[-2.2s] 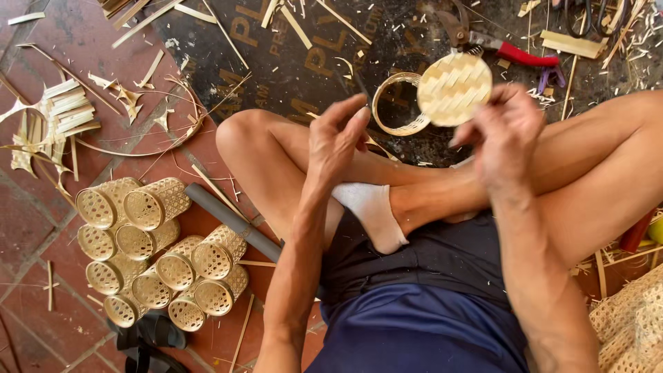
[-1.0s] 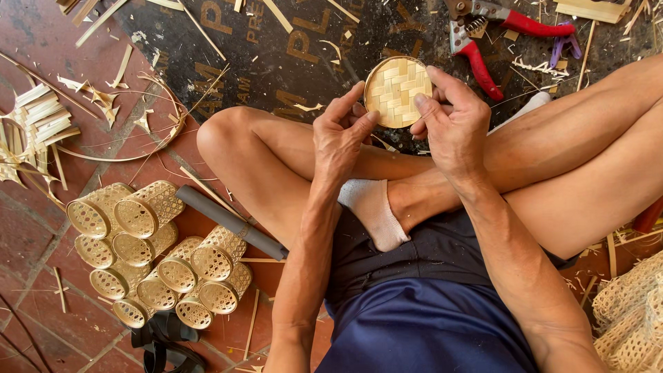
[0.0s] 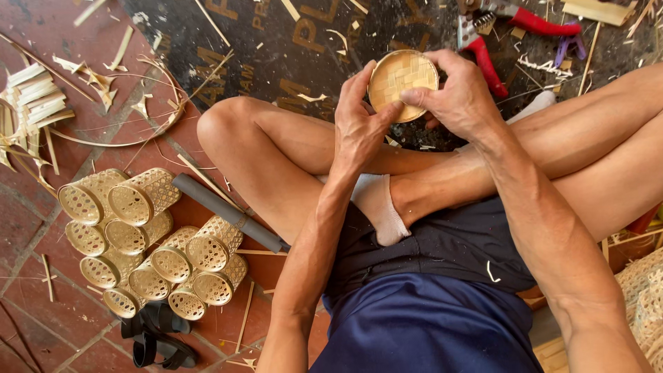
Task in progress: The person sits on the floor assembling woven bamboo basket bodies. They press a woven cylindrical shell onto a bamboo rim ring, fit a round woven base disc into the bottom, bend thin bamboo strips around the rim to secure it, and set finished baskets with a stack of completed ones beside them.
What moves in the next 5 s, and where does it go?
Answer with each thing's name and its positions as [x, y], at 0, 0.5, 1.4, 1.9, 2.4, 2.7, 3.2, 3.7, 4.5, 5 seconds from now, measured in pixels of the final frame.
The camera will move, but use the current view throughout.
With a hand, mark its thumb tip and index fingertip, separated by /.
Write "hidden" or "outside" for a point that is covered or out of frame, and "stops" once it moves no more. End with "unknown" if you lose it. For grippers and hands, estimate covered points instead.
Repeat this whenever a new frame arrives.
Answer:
round woven bamboo disc: [403, 86] [405, 91] [415, 100] [430, 96] [418, 160] [419, 144] [416, 118] [460, 60] [416, 68] [416, 68]
woven cylindrical basket shell: [403, 87] [406, 88] [411, 93] [413, 78] [405, 136] [398, 131] [379, 126] [365, 105] [377, 76] [368, 43]
bamboo rim ring: hidden hidden hidden hidden hidden hidden hidden hidden outside [368, 38]
left hand: [398, 102]/[371, 62] [404, 109]/[373, 63] [392, 97]/[384, 73] [371, 108]/[355, 67] [354, 171]/[370, 151] [346, 164]/[368, 133] [346, 134]/[369, 107] [314, 132]/[346, 113] [328, 79]/[350, 67] [321, 53]/[312, 36]
right hand: [404, 95]/[417, 66] [400, 93]/[427, 63] [430, 72]/[427, 58] [456, 64]/[456, 47] [448, 112]/[453, 82] [405, 148]/[427, 65] [399, 132]/[433, 70] [455, 48]/[472, 6] outside [368, 79]/outside

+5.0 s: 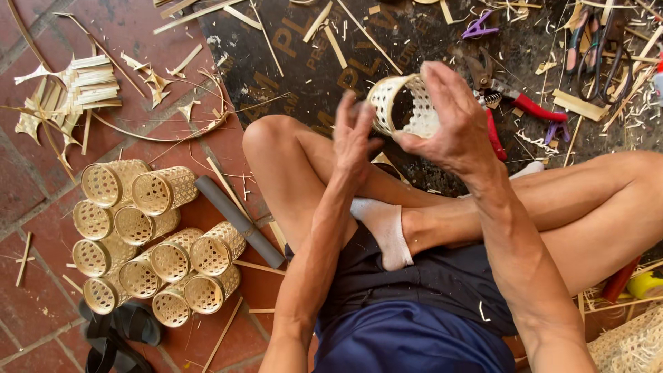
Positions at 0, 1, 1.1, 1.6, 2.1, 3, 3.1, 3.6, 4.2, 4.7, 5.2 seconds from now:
woven cylindrical basket shell: [402, 107] [401, 95] [403, 94] [403, 90] [409, 95] [410, 72] [403, 74] [388, 89] [390, 92] [391, 95] [400, 114]
bamboo rim ring: [406, 104] [400, 95] [402, 95] [403, 93] [407, 98] [377, 85] [376, 81] [388, 91] [389, 94] [390, 97] [404, 132]
left hand: [361, 107]/[354, 93] [376, 98]/[374, 89] [376, 96]/[375, 88] [376, 87]/[377, 80] [387, 81]/[385, 83] [374, 100]/[377, 82] [381, 99]/[378, 78] [365, 95]/[355, 73] [368, 92]/[364, 89] [371, 112]/[368, 80] [372, 163]/[371, 156]
right hand: [398, 132]/[429, 70] [386, 126]/[398, 98] [387, 127]/[393, 115] [391, 110]/[410, 60] [427, 68]/[431, 67] [445, 82]/[442, 87] [442, 86]/[436, 91] [425, 74]/[424, 74] [415, 83]/[417, 79] [409, 93]/[417, 71] [423, 156]/[431, 157]

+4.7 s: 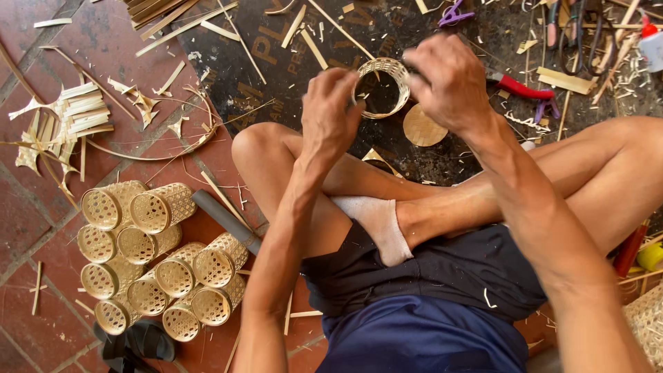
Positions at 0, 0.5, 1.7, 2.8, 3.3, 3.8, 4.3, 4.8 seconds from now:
woven cylindrical basket shell: [381, 88] [389, 105] [413, 221] [394, 134] [356, 85] [362, 92] stops
bamboo rim ring: [380, 90] [395, 121] hidden hidden hidden [361, 94] stops
left hand: [364, 107]/[357, 76] [368, 156]/[367, 150] [389, 236]/[397, 219] [382, 172]/[398, 157] [362, 112]/[364, 96] [334, 88]/[334, 79] [340, 96]/[339, 90] [345, 102]/[340, 83]
right hand: [399, 84]/[404, 62] [417, 144]/[425, 144] [426, 271]/[429, 261] [459, 175]/[489, 138] [372, 76]/[375, 73] [387, 84]/[387, 84] [382, 72]/[380, 68] [377, 93]/[373, 73]

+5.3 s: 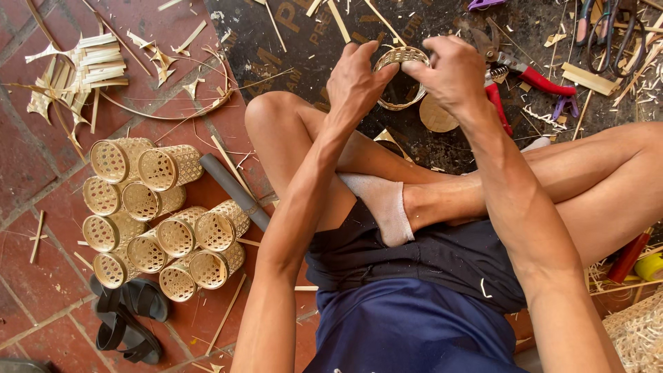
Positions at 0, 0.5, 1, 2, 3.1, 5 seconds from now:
woven cylindrical basket shell: [401, 78] [402, 81] [401, 81] [401, 98] [402, 83] [402, 83]
bamboo rim ring: [401, 80] [401, 83] [401, 83] [402, 99] [402, 84] [402, 84]
left hand: [390, 66]/[370, 45] [374, 59]/[394, 41] [388, 58]/[387, 56] [390, 70]/[371, 80] [318, 109]/[306, 88] [400, 157]/[406, 141]
right hand: [411, 64]/[425, 52] [426, 55]/[430, 67] [428, 54]/[432, 62] [391, 62]/[401, 79] outside outside

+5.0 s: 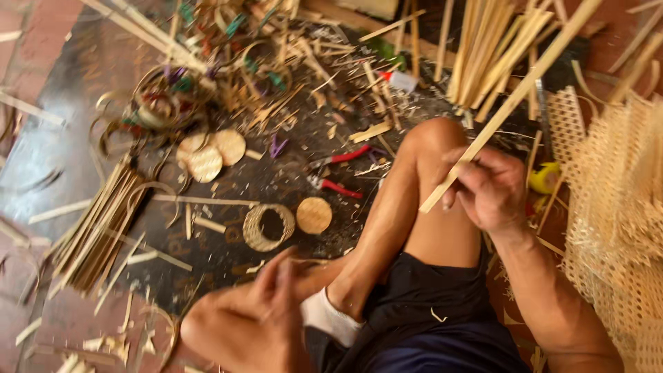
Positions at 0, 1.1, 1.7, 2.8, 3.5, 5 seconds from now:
thin flat bamboo strip: [513, 102] [350, 176] [336, 176] [380, 253] [321, 268] [323, 222]
grey plastic pipe: hidden outside [188, 350] [306, 275] [294, 257] [292, 248]
left hand: [287, 264]/[285, 250] [255, 351]/[229, 370] [209, 343]/[198, 333] [318, 293]/[354, 282] [311, 253]/[316, 226] [319, 246]/[295, 217]
right hand: [464, 167]/[448, 160] [360, 135]/[356, 144] [358, 145]/[362, 147] [420, 170]/[415, 182] [330, 332]/[310, 305] [344, 228]/[345, 234]

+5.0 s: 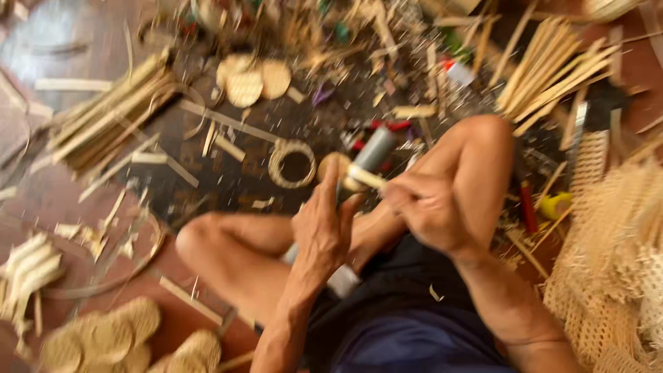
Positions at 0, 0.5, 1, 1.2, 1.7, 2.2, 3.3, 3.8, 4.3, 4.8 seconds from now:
thin flat bamboo strip: [367, 178] [409, 244] [361, 235] [325, 255] [351, 203] [361, 199] [279, 143] [290, 142] [282, 187] [319, 180]
grey plastic pipe: [347, 186] [404, 232] [349, 229] [309, 250] [211, 297] [192, 277] [192, 277] [192, 277] [192, 277] hidden
red-handled pruning shears: [357, 135] [357, 135] [357, 135] [357, 135] [357, 135] [357, 135] [368, 201] [386, 174] [351, 131] [351, 131]
left hand: [354, 200]/[342, 165] [391, 246]/[414, 257] [345, 247]/[358, 244] [304, 267]/[310, 248] [201, 271]/[199, 274] [317, 211]/[324, 203] [304, 179]/[300, 176] [295, 177]/[295, 172] [261, 233]/[265, 230] [282, 222]/[282, 211]
right hand: [386, 190]/[383, 197] [417, 253]/[401, 214] [371, 231]/[361, 201] [337, 230]/[328, 221] [343, 196]/[335, 194] [344, 184]/[339, 188] [362, 223]/[345, 179] [369, 187]/[364, 176] [360, 154]/[355, 135] [375, 209]/[364, 202]

